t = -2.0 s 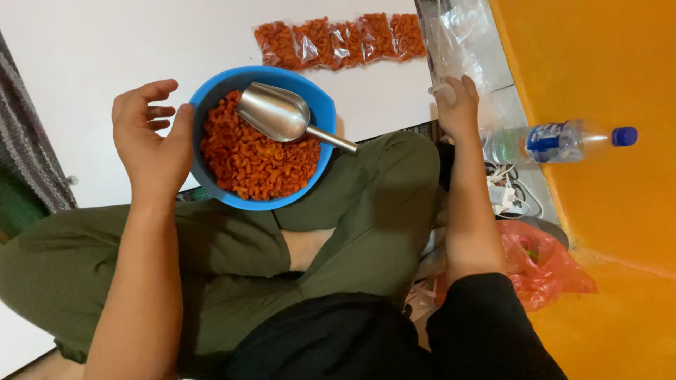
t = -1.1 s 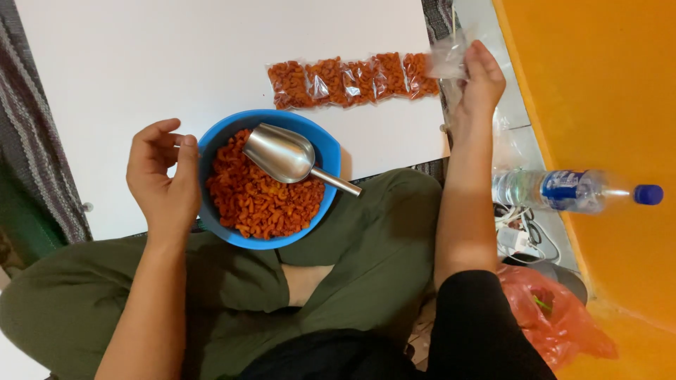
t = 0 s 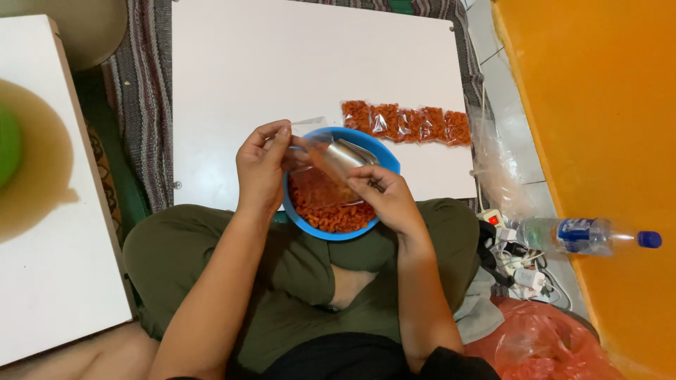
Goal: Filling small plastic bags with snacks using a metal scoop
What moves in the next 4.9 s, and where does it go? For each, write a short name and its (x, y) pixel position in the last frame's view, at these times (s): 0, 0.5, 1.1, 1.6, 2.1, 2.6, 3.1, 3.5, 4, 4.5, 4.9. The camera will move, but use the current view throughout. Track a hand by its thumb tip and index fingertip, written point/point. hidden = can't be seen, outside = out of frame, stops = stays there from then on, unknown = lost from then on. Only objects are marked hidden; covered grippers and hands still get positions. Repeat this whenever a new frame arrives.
small clear plastic bag: (321, 165) (310, 181) (336, 209) (336, 228) (342, 209) (346, 204) (337, 186) (337, 182) (339, 179) (311, 157) (307, 158)
left hand: (287, 129)/(288, 124) (277, 125)/(277, 127) (346, 177)/(348, 170) (347, 185)/(347, 188) (347, 195)/(347, 190) (342, 213)/(343, 197) (345, 209)/(329, 150) (334, 190)/(344, 149) (321, 198)/(330, 161) (305, 182)/(299, 152) (307, 186)/(302, 159)
right hand: (350, 182)/(349, 171) (344, 197)/(341, 181) (361, 178)/(356, 175) (363, 180)/(365, 175) (363, 187)/(368, 187) (366, 193)/(370, 195) (369, 182)/(371, 180) (350, 188)/(352, 183) (360, 191)/(363, 182) (393, 198)/(412, 181) (395, 194)/(402, 186)

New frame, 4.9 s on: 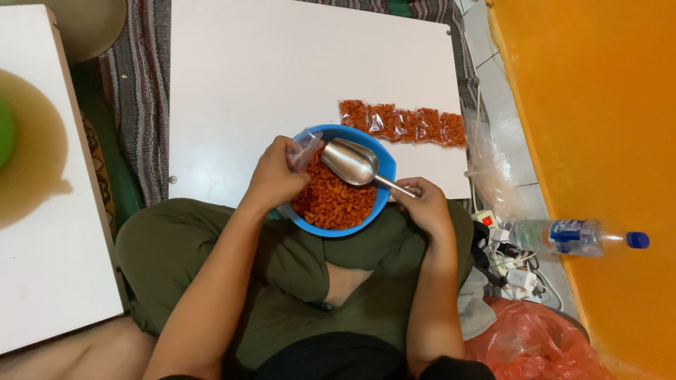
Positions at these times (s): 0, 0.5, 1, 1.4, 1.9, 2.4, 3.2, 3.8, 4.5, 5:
metal scoop: (357, 165) (346, 163) (394, 163) (373, 161) (371, 164) (364, 173) (403, 170) (389, 161) (403, 163) (379, 189)
small clear plastic bag: (303, 154) (304, 168) (304, 158) (304, 157) (305, 157) (305, 159) (318, 156) (327, 165) (322, 160) (320, 158)
left hand: (303, 182)/(298, 155) (307, 199)/(300, 175) (304, 191)/(296, 165) (303, 189)/(298, 164) (304, 189)/(300, 165) (306, 192)/(299, 165) (302, 181)/(302, 142) (314, 187)/(318, 149) (306, 186)/(304, 148) (306, 183)/(302, 146)
right hand: (390, 192)/(397, 184) (373, 164)/(374, 159) (416, 166)/(420, 163) (390, 159)/(390, 156) (400, 154)/(395, 156) (388, 159)/(381, 161) (453, 161)/(439, 161) (464, 148)/(450, 148) (488, 157)/(479, 160) (420, 181)/(416, 185)

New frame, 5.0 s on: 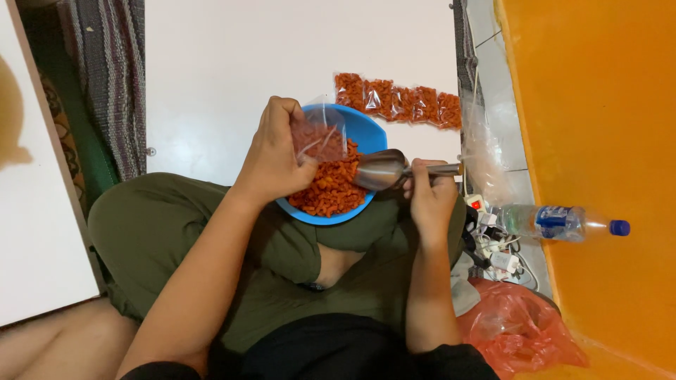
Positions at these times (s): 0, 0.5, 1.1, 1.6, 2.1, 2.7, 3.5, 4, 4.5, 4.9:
metal scoop: (389, 170) (367, 149) (358, 155) (379, 154) (421, 141) (424, 151) (386, 154) (378, 150) (374, 154) (365, 155)
small clear plastic bag: (318, 134) (315, 130) (313, 127) (312, 134) (324, 142) (327, 147) (322, 142) (319, 140) stops
left hand: (302, 160)/(300, 119) (298, 156)/(294, 116) (297, 156)/(294, 115) (293, 159)/(293, 116) (302, 167)/(309, 126) (305, 168)/(314, 137) (305, 163)/(306, 129) (303, 158)/(302, 127) stops
right hand: (418, 162)/(414, 166) (398, 140)/(393, 142) (388, 141)/(381, 143) (418, 144)/(406, 144) (484, 136)/(466, 132) (496, 153)/(486, 153) (411, 141)/(409, 149) (407, 141)/(404, 146) (405, 142)/(401, 146) (394, 141)/(387, 143)

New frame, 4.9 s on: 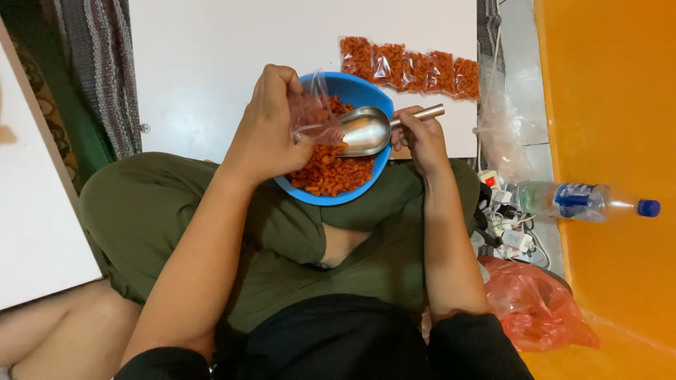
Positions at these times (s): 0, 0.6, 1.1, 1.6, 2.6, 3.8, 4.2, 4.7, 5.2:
metal scoop: (371, 130) (413, 123) (418, 116) (412, 133) (382, 132) (360, 132) (370, 132) (430, 122) (415, 127)
small clear plastic bag: (314, 113) (321, 114) (327, 123) (326, 127) (318, 113) (315, 109) (314, 109) (323, 115) (324, 122)
left hand: (301, 134)/(295, 97) (296, 143)/(302, 99) (301, 148)/(310, 105) (315, 156)/(320, 114) (296, 136)/(293, 99) (297, 134)/(292, 99) (296, 136)/(291, 96) (302, 141)/(299, 103) (311, 146)/(309, 110)
right hand: (402, 113)/(395, 116) (466, 118)/(451, 115) (485, 108)/(467, 103) (475, 126)/(465, 122) (412, 121)/(412, 126) (397, 123)/(391, 125) (408, 125)/(399, 125) (487, 119)/(473, 118) (488, 129)/(478, 126)

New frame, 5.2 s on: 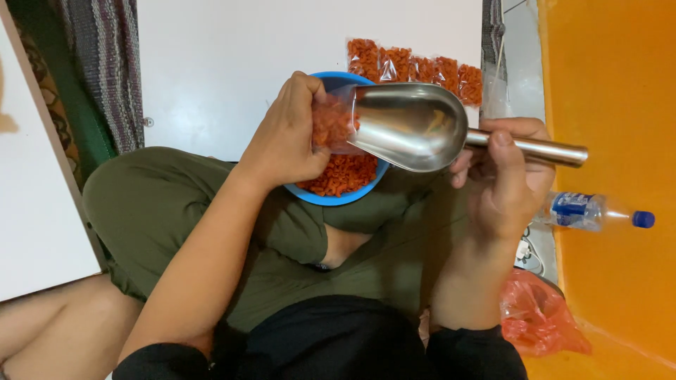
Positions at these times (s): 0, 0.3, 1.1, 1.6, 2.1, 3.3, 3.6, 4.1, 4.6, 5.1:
metal scoop: (427, 130) (460, 114) (384, 112) (382, 121) (384, 132) (432, 124) (430, 122) (450, 118) (445, 136) (429, 114)
small clear plastic bag: (334, 121) (333, 116) (330, 112) (329, 113) (328, 112) (335, 121) (337, 121) (338, 120) (340, 123) (311, 109)
left hand: (319, 144)/(320, 108) (315, 141)/(311, 102) (313, 136)/(308, 97) (311, 137)/(309, 99) (309, 139)/(307, 97) (312, 146)/(318, 104) (314, 144)/(325, 103) (320, 141)/(319, 106) (329, 142)/(323, 109) (324, 126)/(298, 95)
right hand: (500, 134)/(489, 131) (544, 130)/(527, 125) (396, 109)/(395, 109) (415, 105)/(412, 111) (422, 118)/(413, 121) (508, 116)/(490, 111) (510, 111)/(492, 108) (534, 118)/(513, 116) (524, 153)/(516, 151) (487, 114)/(475, 112)

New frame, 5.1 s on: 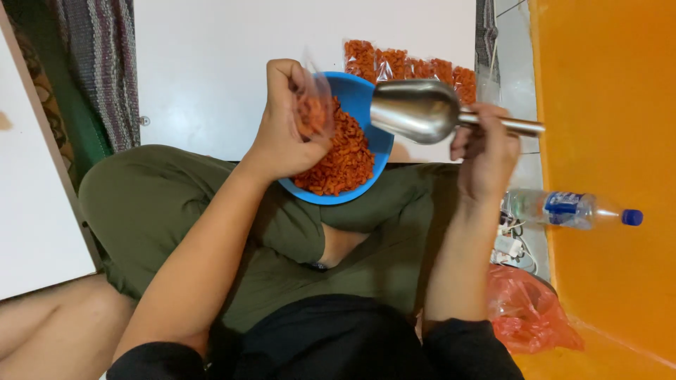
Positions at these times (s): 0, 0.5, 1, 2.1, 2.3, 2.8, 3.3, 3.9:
metal scoop: (429, 113) (373, 124) (376, 120) stops
small clear plastic bag: (314, 107) (310, 97) (336, 116) (360, 126) (361, 126) (357, 135) (374, 129) (356, 122)
left hand: (326, 124)/(301, 93) (325, 103)/(289, 85) (348, 140)/(321, 87) (364, 153)/(370, 122) (365, 139)/(366, 132) (363, 149)/(362, 135) (374, 183)/(361, 78) (335, 142)/(339, 95)
right hand: (485, 114)/(473, 112) (443, 120)/(482, 118) (370, 118)/(367, 115) (391, 120)/(402, 80) (405, 111)/(390, 108) (408, 108)/(409, 104) (396, 116)/(397, 116) (410, 102)/(414, 91)

